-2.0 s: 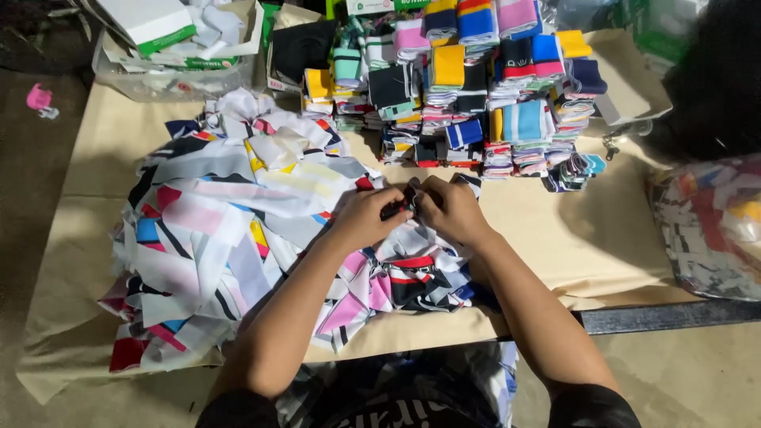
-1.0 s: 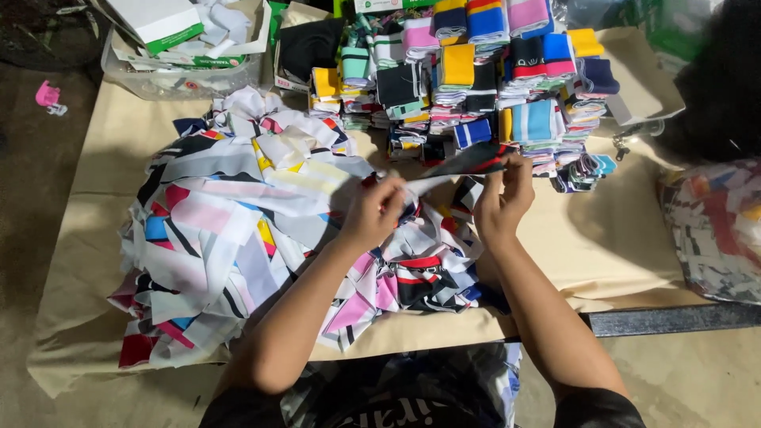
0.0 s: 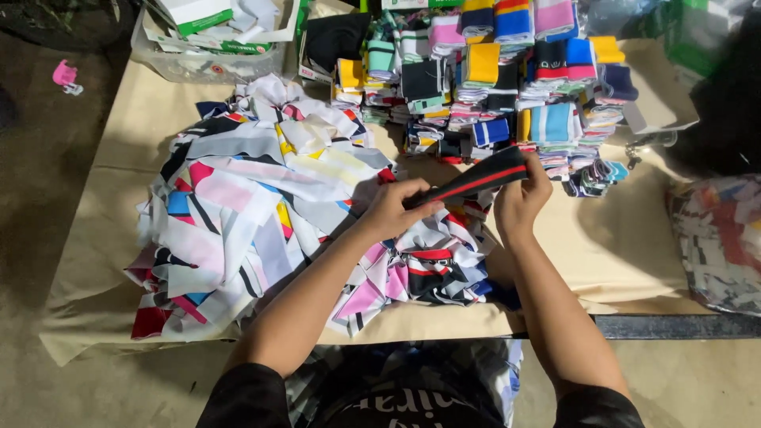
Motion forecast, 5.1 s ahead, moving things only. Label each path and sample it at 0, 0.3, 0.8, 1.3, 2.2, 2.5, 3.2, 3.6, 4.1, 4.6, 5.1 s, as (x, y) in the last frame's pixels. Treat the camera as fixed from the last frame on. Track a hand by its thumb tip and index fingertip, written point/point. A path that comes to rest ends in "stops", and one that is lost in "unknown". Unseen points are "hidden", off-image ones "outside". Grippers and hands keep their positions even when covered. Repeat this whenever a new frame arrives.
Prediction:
black fabric strip with red stripe: (470, 181) (460, 206) (465, 219) (446, 221) (430, 205) (422, 198) (406, 189) (425, 176) (440, 190) (425, 183) (425, 189)
left hand: (442, 209)/(437, 199) (443, 224)/(445, 217) (452, 241)/(455, 236) (443, 214)/(440, 215) (429, 194)/(424, 189) (423, 187)/(417, 178) (403, 170)/(403, 181) (432, 194)/(436, 184) (426, 195)/(416, 202) (418, 185)/(416, 176) (399, 188)/(403, 177)
right hand: (520, 157)/(504, 163) (458, 178)/(458, 172) (472, 172)/(470, 176) (444, 192)/(451, 196) (469, 227)/(480, 217) (453, 194)/(458, 159) (418, 216)/(420, 221) (440, 192)/(444, 179) (451, 197)/(452, 203) (426, 196)/(433, 195) (444, 197)/(444, 217)

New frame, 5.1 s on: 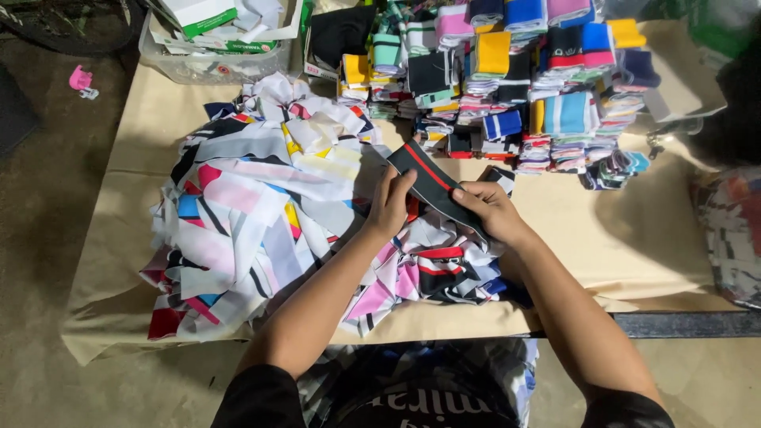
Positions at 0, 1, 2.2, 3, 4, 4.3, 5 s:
black fabric strip with red stripe: (433, 182) (429, 176) (444, 197) (443, 198) (449, 199) (449, 201) (442, 201)
left hand: (406, 181)/(411, 169) (404, 180)/(415, 160) (418, 181)/(428, 178) (432, 180)/(430, 184) (449, 202)/(442, 197) (449, 203)/(447, 187) (429, 198)/(436, 197)
right hand: (452, 190)/(452, 210) (445, 196)/(437, 191) (451, 192)/(454, 203) (448, 197)/(447, 187) stops

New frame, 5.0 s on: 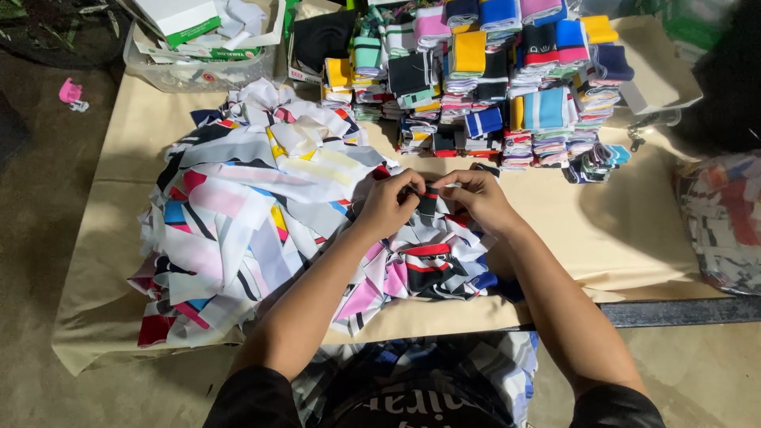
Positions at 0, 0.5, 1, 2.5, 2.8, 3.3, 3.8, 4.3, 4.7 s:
left hand: (415, 195)/(421, 193) (426, 196)/(428, 183) (413, 179)/(428, 172) (435, 205)/(423, 199) (435, 205)/(426, 201) (434, 191)/(438, 184) (427, 183)/(434, 179) stops
right hand: (441, 191)/(435, 186) (436, 195)/(434, 174) (446, 172)/(450, 174) (434, 199)/(432, 194) (429, 209)/(429, 194) (432, 196)/(431, 193) (432, 199)/(432, 200) (432, 200)/(430, 201) (432, 201)/(428, 210)

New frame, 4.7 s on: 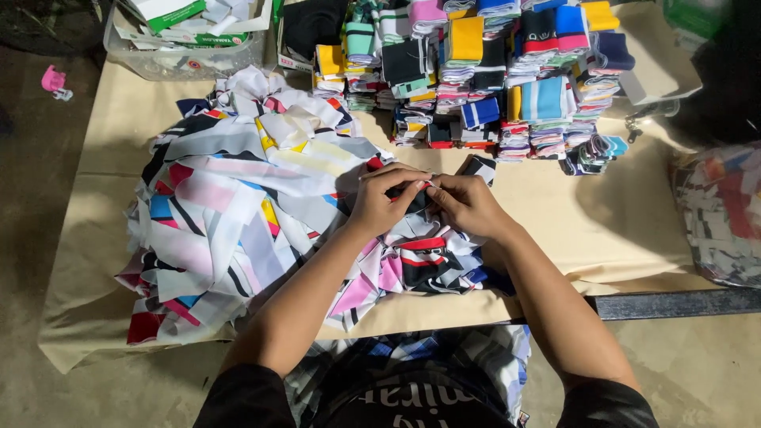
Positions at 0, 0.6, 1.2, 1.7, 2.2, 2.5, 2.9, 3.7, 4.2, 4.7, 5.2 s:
black fabric strip with red stripe: (421, 193) (421, 192) (468, 172) (478, 179) (481, 176) (473, 184) (458, 176) (469, 190) (468, 192) (462, 171) (470, 172)
left hand: (423, 179)/(431, 177) (424, 180)/(429, 173) (430, 187)/(428, 180) (432, 197)/(438, 187) (423, 176)/(426, 178) (420, 203)/(422, 194) (398, 190)/(399, 182) (422, 212)/(420, 201) (413, 207)/(413, 196) (400, 178)/(403, 165) (406, 189)/(406, 171)
right hand: (428, 195)/(424, 205) (424, 191)/(424, 184) (531, 127)/(525, 132) (541, 145)/(542, 143) (578, 142)/(569, 150) (551, 150)/(543, 149) (525, 152)/(518, 151) (541, 163)/(535, 158) (532, 170)/(531, 162) (534, 156)/(534, 156) (542, 150)/(546, 151)

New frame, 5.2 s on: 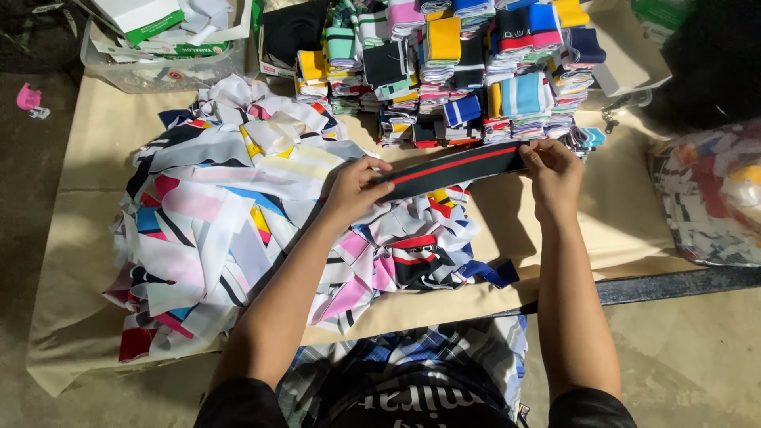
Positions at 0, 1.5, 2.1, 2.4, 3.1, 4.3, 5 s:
black fabric strip with red stripe: (454, 169) (410, 187) stops
left hand: (392, 189)/(391, 171) (400, 190)/(405, 192) (394, 187)/(398, 181) (393, 189)/(398, 183) (392, 187)/(398, 188) (388, 192)/(394, 198) (398, 194)/(398, 181)
right hand: (522, 144)/(526, 146) (407, 202)/(401, 177) (414, 199)/(417, 182) (410, 197)/(405, 186) (420, 204)/(412, 190) (415, 208)/(408, 183) (426, 189)/(424, 186)

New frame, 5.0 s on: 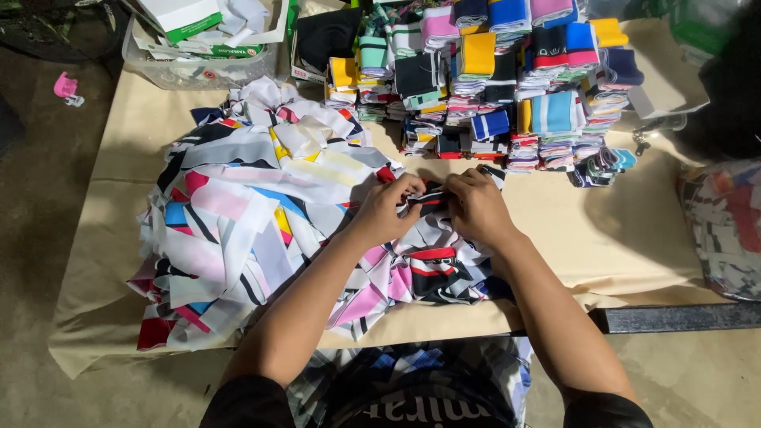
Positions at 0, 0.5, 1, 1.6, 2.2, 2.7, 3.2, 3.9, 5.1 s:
black fabric strip with red stripe: (430, 199) (432, 198) (429, 193) (430, 193) (444, 186) (446, 194) (424, 212) (435, 207) (435, 201)
left hand: (422, 205)/(423, 192) (418, 198)/(421, 192) (417, 191)/(418, 185) (419, 194)/(420, 191) (419, 195)/(414, 180) (421, 213)/(431, 194) (426, 199)/(427, 208) (428, 209)/(437, 208) (427, 207)/(425, 201)
right hand: (450, 201)/(447, 198) (440, 210)/(435, 190) (435, 194)/(439, 195) (436, 195)/(438, 195) (478, 171)/(474, 161) (478, 169)/(478, 160) (429, 202)/(428, 189) (442, 215)/(438, 200) (445, 208)/(444, 195)

